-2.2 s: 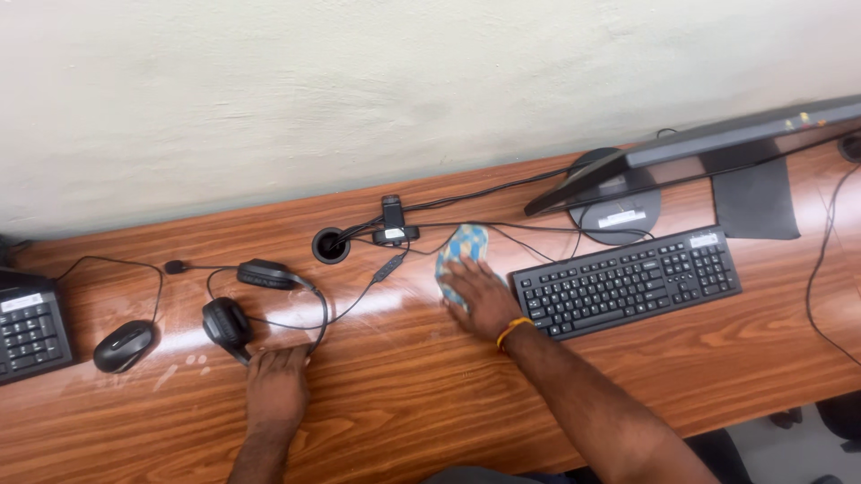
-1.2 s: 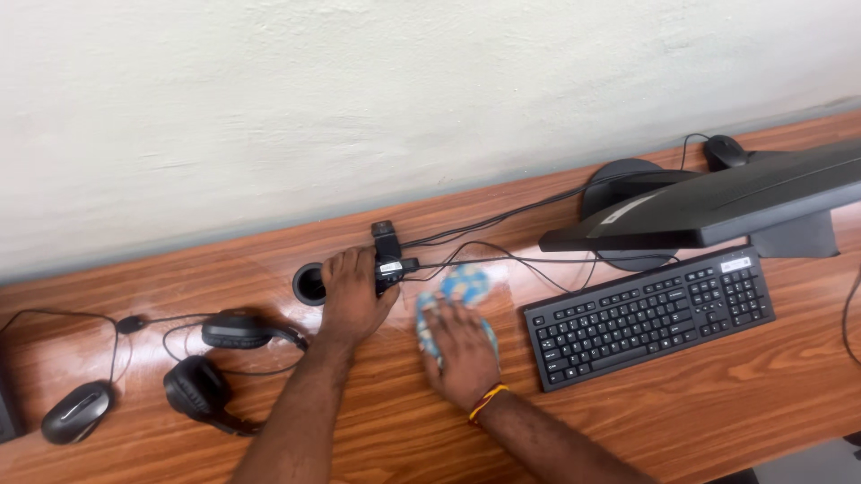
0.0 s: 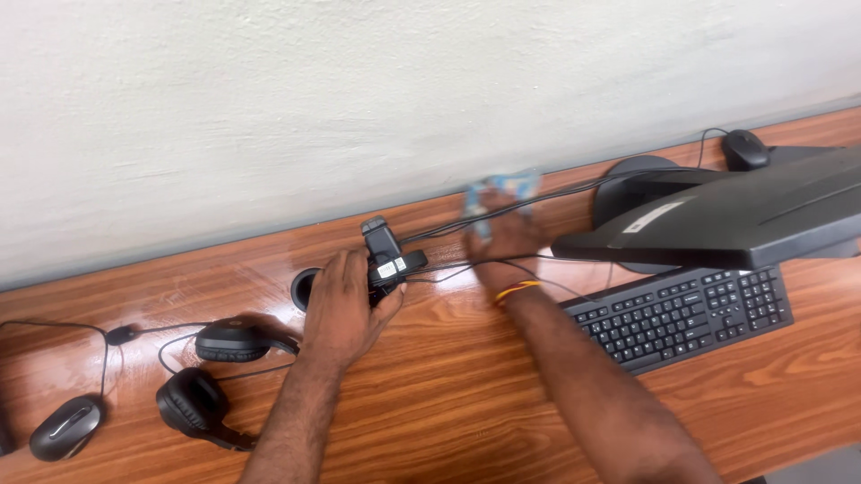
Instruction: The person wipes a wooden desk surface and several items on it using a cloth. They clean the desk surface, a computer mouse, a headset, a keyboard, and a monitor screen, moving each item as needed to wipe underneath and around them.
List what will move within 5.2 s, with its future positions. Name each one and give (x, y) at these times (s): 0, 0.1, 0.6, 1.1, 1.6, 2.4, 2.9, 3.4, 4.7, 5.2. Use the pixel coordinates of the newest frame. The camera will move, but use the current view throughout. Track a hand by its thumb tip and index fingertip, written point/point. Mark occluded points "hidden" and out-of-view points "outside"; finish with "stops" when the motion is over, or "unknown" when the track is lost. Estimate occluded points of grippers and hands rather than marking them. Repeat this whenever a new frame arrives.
blue and cream patterned cloth: (500, 199) (552, 196) (482, 312) (415, 271) (400, 224) (216, 298) (140, 289) (273, 255) (295, 366) (482, 303)
black headset with microphone: (226, 379) (226, 379) (226, 379) (226, 379) (226, 379) (189, 422) (194, 435) (194, 435) (178, 437) (176, 422)
black clip-on webcam: (387, 255) (387, 253) (394, 247) (393, 253) (390, 278) (401, 267) stops
left hand: (404, 290)/(369, 257) (402, 286)/(369, 257) (410, 274)/(374, 242) (393, 299)/(377, 260) (397, 309)/(365, 260) (326, 382)/(280, 352) (330, 384)/(298, 355) (315, 383)/(278, 352) (243, 391)/(241, 389) (287, 373)/(270, 367)
right hand: (475, 229)/(488, 192) (512, 219)/(533, 187) (445, 351)/(461, 302) (413, 295)/(399, 262) (380, 224)/(390, 211) (223, 354)/(179, 345) (110, 346)/(66, 315) (238, 277)/(228, 241) (285, 437)/(263, 387) (462, 334)/(471, 296)

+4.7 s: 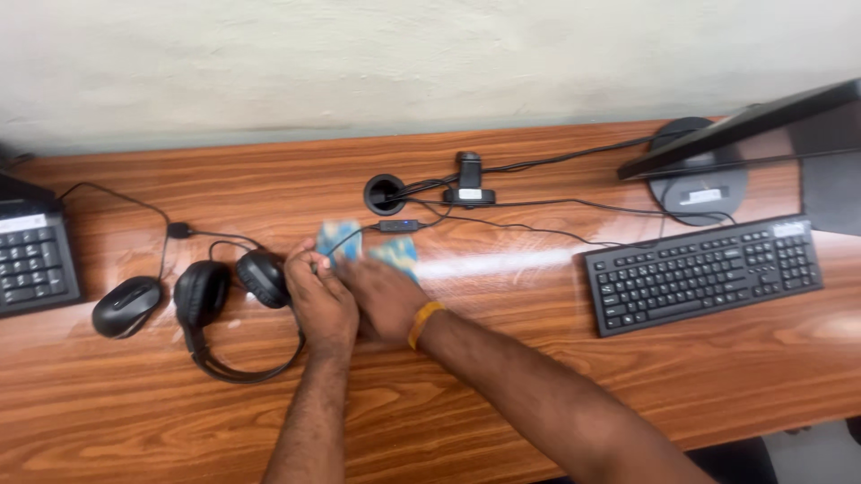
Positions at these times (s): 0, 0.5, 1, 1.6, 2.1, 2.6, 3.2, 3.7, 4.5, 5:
blue and cream patterned cloth: (366, 253) (547, 218) (527, 353) (443, 384) (357, 363) (571, 374) (787, 343) (695, 281) (846, 225) (722, 280)
black keyboard with white label: (702, 274) (702, 274) (702, 274) (702, 274) (702, 274) (702, 274) (692, 278) (704, 286) (688, 290) (693, 287)
left hand: (323, 257)/(320, 257) (355, 262)/(339, 254) (397, 339)/(386, 309) (388, 383)/(371, 348) (321, 414)/(298, 383) (464, 385)/(440, 344) (643, 345)/(609, 252) (661, 351)/(638, 272) (650, 348)/(619, 272) (655, 354)/(628, 271)
right hand: (349, 317)/(333, 267) (525, 245)/(536, 212) (522, 395)/(512, 360) (450, 439)/(429, 406) (344, 425)/(329, 384) (555, 412)/(547, 378) (756, 352)/(769, 331) (674, 316)/(676, 288) (827, 242)/(834, 221) (693, 310)/(693, 283)

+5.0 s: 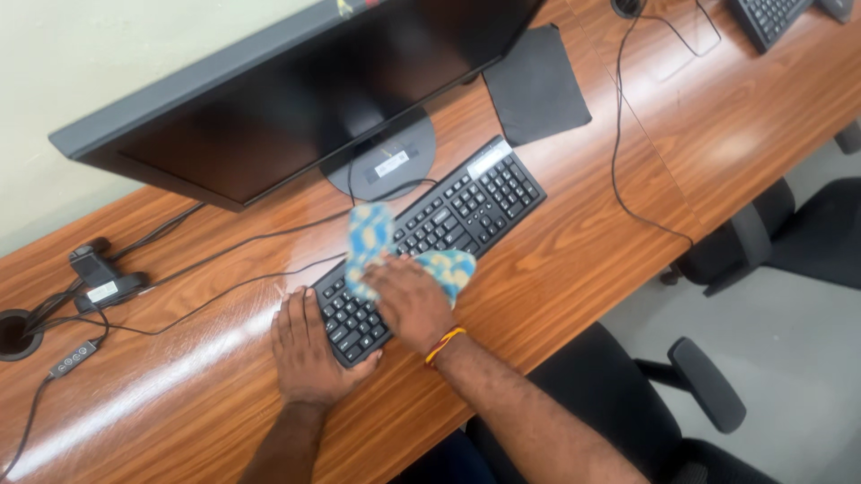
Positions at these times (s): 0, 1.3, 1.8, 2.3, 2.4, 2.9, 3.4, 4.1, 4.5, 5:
blue and cream patterned cloth: (396, 259) (369, 343) (403, 275) (399, 158) (368, 166) (411, 141) (381, 172) (387, 159) (429, 143) (412, 150)
left hand: (377, 354)/(306, 292) (361, 371)/(288, 302) (364, 369)/(286, 293) (363, 353)/(286, 283) stops
right hand: (379, 303)/(363, 279) (357, 378)/(323, 357) (413, 288)/(395, 265) (370, 152)/(387, 124) (361, 182)/(358, 156) (386, 175)/(403, 133) (399, 190)/(386, 153) (369, 180)/(353, 163) (440, 148)/(428, 115) (397, 171)/(407, 131)

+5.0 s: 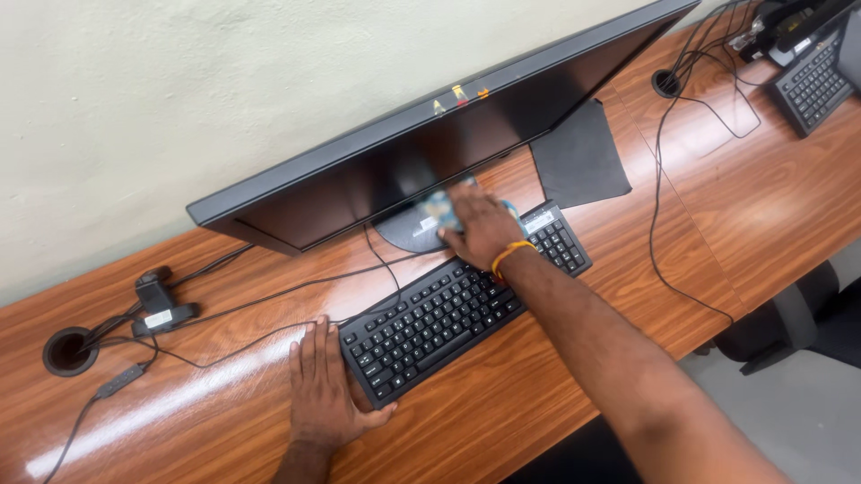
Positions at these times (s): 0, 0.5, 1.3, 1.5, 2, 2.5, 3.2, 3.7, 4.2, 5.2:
blue and cream patterned cloth: (457, 211) (414, 241) (473, 252) (532, 373) (543, 310) (412, 333) (425, 339) (384, 335) (561, 232) (354, 407)
black keyboard with white label: (463, 304) (463, 304) (463, 304) (463, 304) (453, 296) (445, 264) (433, 252) (434, 260) (437, 253) (424, 244)
left hand: (395, 405)/(326, 328) (395, 404)/(327, 325) (388, 413)/(324, 330) (392, 417)/(324, 332) (377, 386)/(349, 291) (351, 353)/(329, 259) (339, 338)/(318, 248) (340, 344)/(316, 253) (352, 344)/(323, 260) (345, 354)/(296, 287)
right hand: (443, 230)/(454, 192) (400, 272)/(380, 255) (491, 258)/(493, 238) (542, 356)/(558, 333) (529, 320)/(557, 295) (397, 332)/(396, 308) (365, 320)/(366, 293) (380, 346)/(386, 329) (534, 248)/(556, 230) (332, 474)/(342, 419)

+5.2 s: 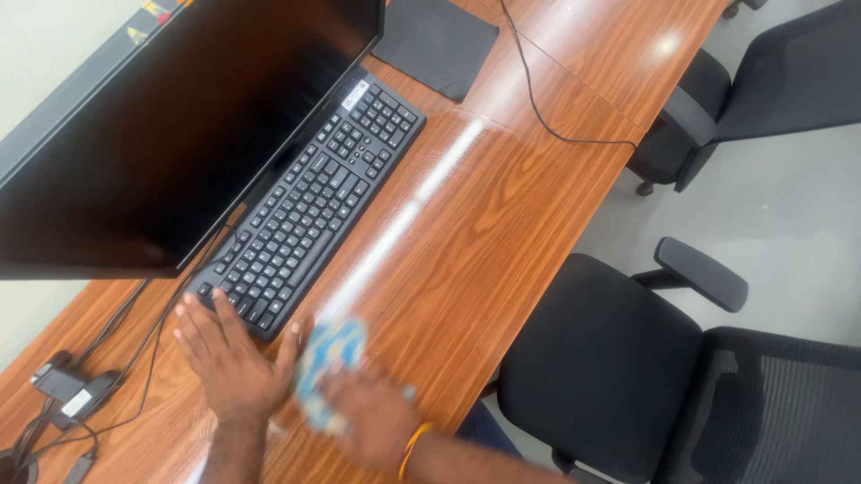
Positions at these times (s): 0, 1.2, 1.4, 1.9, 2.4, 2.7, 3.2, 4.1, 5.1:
blue and cream patterned cloth: (332, 371) (451, 237) (438, 255) (377, 299) (469, 262) outside outside outside outside
left hand: (293, 327)/(211, 290) (443, 251)/(409, 225) (399, 250)/(403, 242) (193, 361)/(245, 330) (195, 273)/(131, 248) (136, 156)/outside (119, 141)/(93, 137) (117, 166)/(80, 137) (106, 198)/(12, 151)
right hand: (339, 435)/(325, 386) (465, 234)/(458, 222) (443, 231)/(433, 216) (459, 284)/(418, 215) (498, 45)/(464, 77) outside outside (241, 19)/outside outside

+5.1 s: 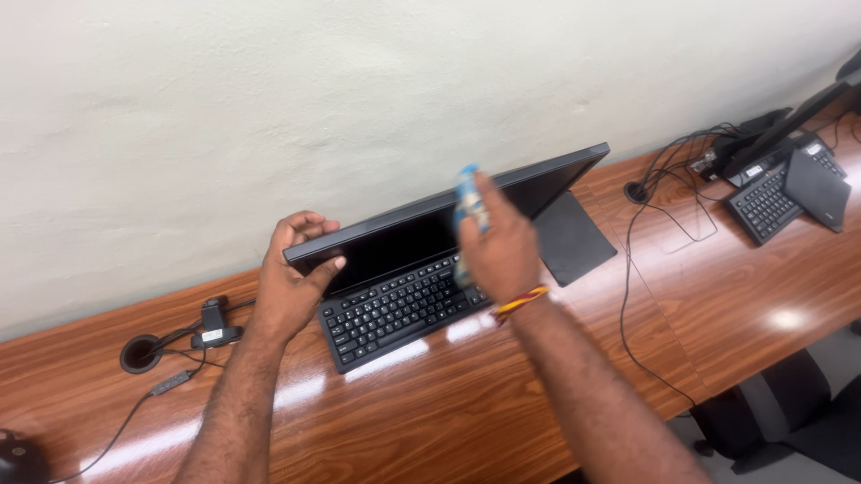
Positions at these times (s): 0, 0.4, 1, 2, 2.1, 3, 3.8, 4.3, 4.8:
blue and cream patterned cloth: (468, 212) (298, 303) (362, 367) (319, 248) (319, 245) (549, 186) (599, 170) (509, 253) (445, 270)
left hand: (341, 263)/(322, 223) (323, 251)/(312, 221) (344, 355)/(348, 340) (311, 260)/(297, 230) (314, 269)/(309, 258) (332, 262)/(322, 245) (420, 234)/(387, 213) (421, 236)/(387, 213) (417, 218)/(390, 212)
right hand: (474, 211)/(479, 166) (303, 292)/(283, 242) (379, 367)/(350, 309) (333, 288)/(334, 262) (327, 285)/(334, 263) (530, 200)/(530, 171) (626, 145)/(592, 141) (560, 202)/(539, 205) (472, 247)/(450, 250)

